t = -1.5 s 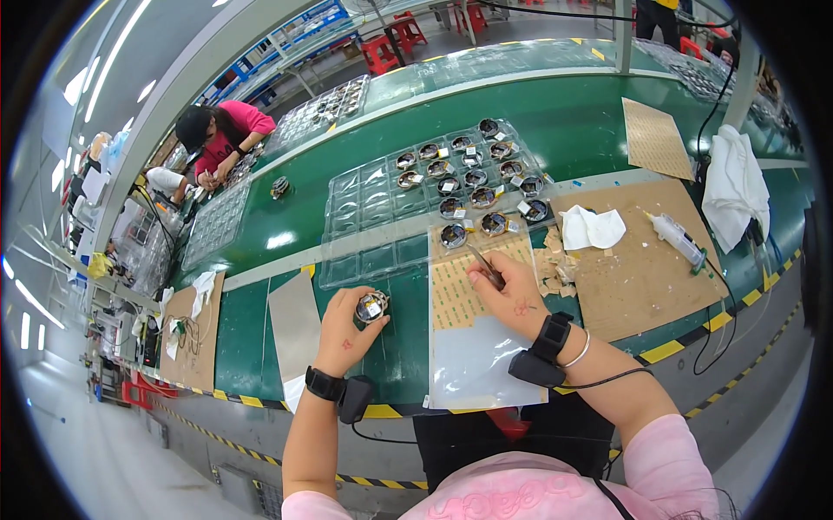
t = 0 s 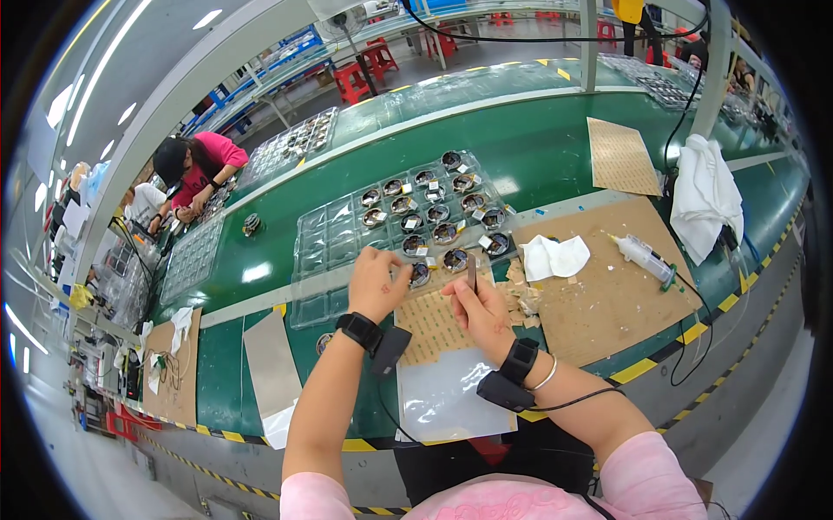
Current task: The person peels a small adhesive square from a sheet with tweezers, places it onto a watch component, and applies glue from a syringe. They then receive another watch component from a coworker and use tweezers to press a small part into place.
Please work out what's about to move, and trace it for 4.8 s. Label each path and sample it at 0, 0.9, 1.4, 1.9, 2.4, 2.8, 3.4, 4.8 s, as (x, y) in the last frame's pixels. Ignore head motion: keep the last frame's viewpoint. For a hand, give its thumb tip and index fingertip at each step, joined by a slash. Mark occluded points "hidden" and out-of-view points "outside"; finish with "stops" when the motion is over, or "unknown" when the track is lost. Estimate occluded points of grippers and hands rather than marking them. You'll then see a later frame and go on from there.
round watch component with exposed circuit board: (375, 217) (366, 209) (408, 252) (433, 240) (404, 236) (395, 295) hidden (416, 297)
metal tweezers: (471, 277) (466, 296) (427, 342) (439, 335) (450, 327) (459, 321) (413, 359) hidden
left hand: (405, 271)/(397, 260) (362, 209)/(355, 207) (406, 244)/(407, 239) (428, 232)/(432, 227) (401, 235)/(397, 220) (393, 290)/(389, 273) (429, 288)/(430, 273) (419, 294)/(415, 279)
right hand: (458, 281)/(445, 293) (449, 300)/(440, 313) (414, 356)/(411, 331) (427, 353)/(425, 331) (426, 347)/(424, 327) (443, 324)/(437, 318) (399, 373)/(405, 357) (421, 382)/(385, 371)

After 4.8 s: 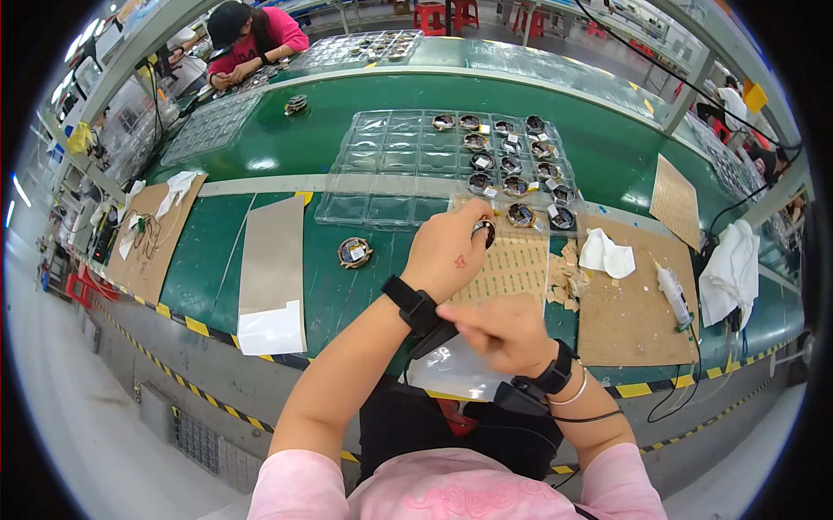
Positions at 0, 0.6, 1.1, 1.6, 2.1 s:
round watch component with exposed circuit board: (483, 234) (470, 265) stops
metal tweezers: hidden (548, 267) (535, 276) (522, 286) (519, 287)
left hand: (480, 232)/(482, 216) (481, 281)/(475, 244) (478, 283)/(487, 242) stops
right hand: (463, 325)/(439, 299) (554, 245)/(532, 260) (508, 273)/(513, 261) (493, 280)/(501, 265) (492, 281)/(502, 267)

